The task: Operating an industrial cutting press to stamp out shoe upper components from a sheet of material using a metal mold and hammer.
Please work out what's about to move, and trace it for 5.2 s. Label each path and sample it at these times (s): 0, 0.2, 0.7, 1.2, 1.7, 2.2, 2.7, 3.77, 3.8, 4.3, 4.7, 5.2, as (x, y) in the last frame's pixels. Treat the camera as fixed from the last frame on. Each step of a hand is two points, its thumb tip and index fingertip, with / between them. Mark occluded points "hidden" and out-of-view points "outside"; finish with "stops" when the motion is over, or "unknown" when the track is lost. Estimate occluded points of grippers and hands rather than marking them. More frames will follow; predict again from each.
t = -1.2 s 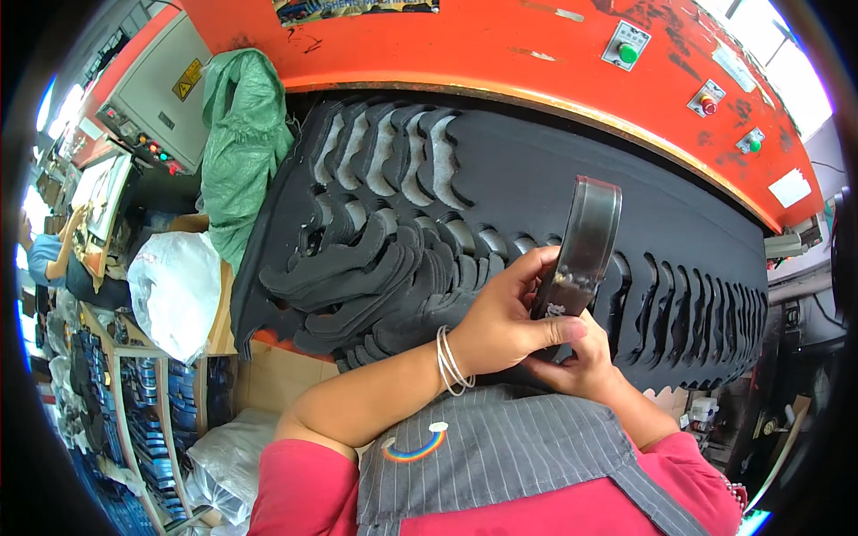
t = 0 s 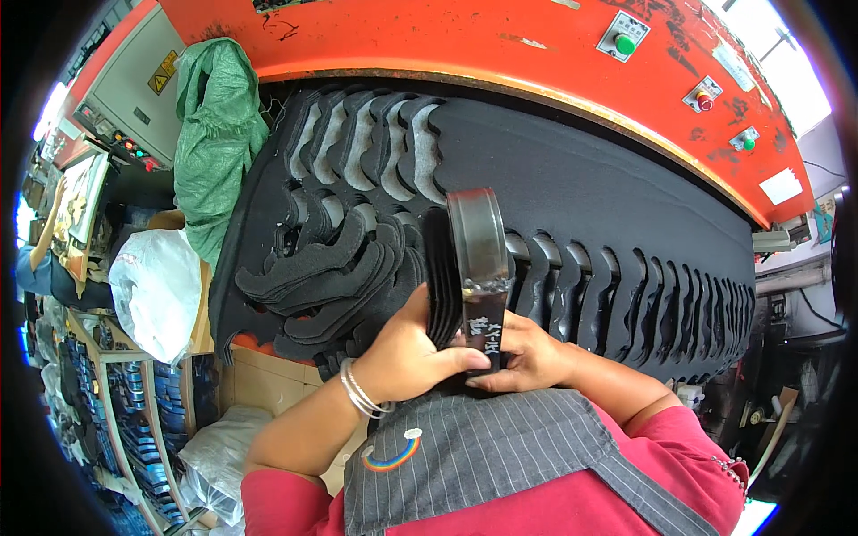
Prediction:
metal cutting die: (480, 279) (490, 288) (472, 145) (477, 154) (472, 157) (459, 140) (459, 140) (459, 140) (459, 140) (459, 140) (469, 147) (488, 150)
stack of black cut pieces: (441, 275) (431, 290) (400, 317) stops
large black material sheet with cutouts: (530, 214) (530, 214) (530, 214) (530, 214) (530, 214) (572, 146) (607, 174) (577, 168) (575, 170) (539, 171) (569, 216) (569, 216)
left hand: (484, 359)/(465, 292) (400, 313)/(390, 279) (376, 221)/(362, 165) (455, 235)/(455, 195) (455, 234)/(451, 194) (443, 169)/(442, 123) (661, 95)/(647, 102) (520, 217)/(503, 222) (519, 222)/(503, 226) (526, 310)/(518, 292) (494, 275)/(474, 235) (483, 240)/(464, 212)
right hand: (474, 386)/(463, 349) (495, 389)/(487, 362) (467, 196)/(484, 176) (477, 219)/(485, 164) (470, 217)/(476, 164) (495, 177)/(503, 122) (784, 157)/(787, 152) (552, 230)/(568, 236) (552, 235)/(567, 240) (515, 209)/(518, 188) (478, 203)/(482, 199) (523, 198)/(526, 199)

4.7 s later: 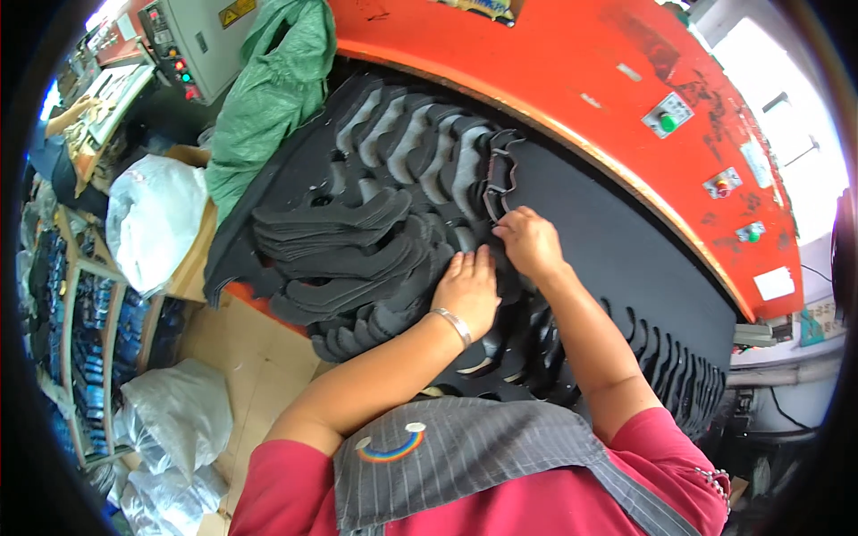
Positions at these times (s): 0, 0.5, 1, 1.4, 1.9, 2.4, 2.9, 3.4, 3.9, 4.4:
metal cutting die: (501, 177) (519, 185) (557, 274) (571, 324) (548, 330) (613, 340) (624, 362) (637, 390) (637, 390) (603, 367)
stack of black cut pieces: hidden hidden hidden hidden (529, 330) (476, 335) (533, 366) (490, 361) (468, 357) (369, 214)
left hand: (496, 299)/(487, 258) (500, 262)/(487, 233) (577, 268)/(565, 256) (574, 377)/(577, 330) (560, 393)/(559, 334) (509, 355)/(499, 324) (558, 380)/(552, 340) (481, 300)/(489, 293) (440, 290)/(467, 300) (399, 264)/(363, 212)
right hand: (500, 228)/(504, 227) (542, 235)/(544, 237) (559, 370)/(592, 330) (529, 397)/(544, 363) (524, 407)/(514, 365) (604, 392)/(607, 360) (586, 389)/(593, 349) (585, 358)/(512, 346) (601, 342)/(524, 353) (596, 408)/(621, 369)

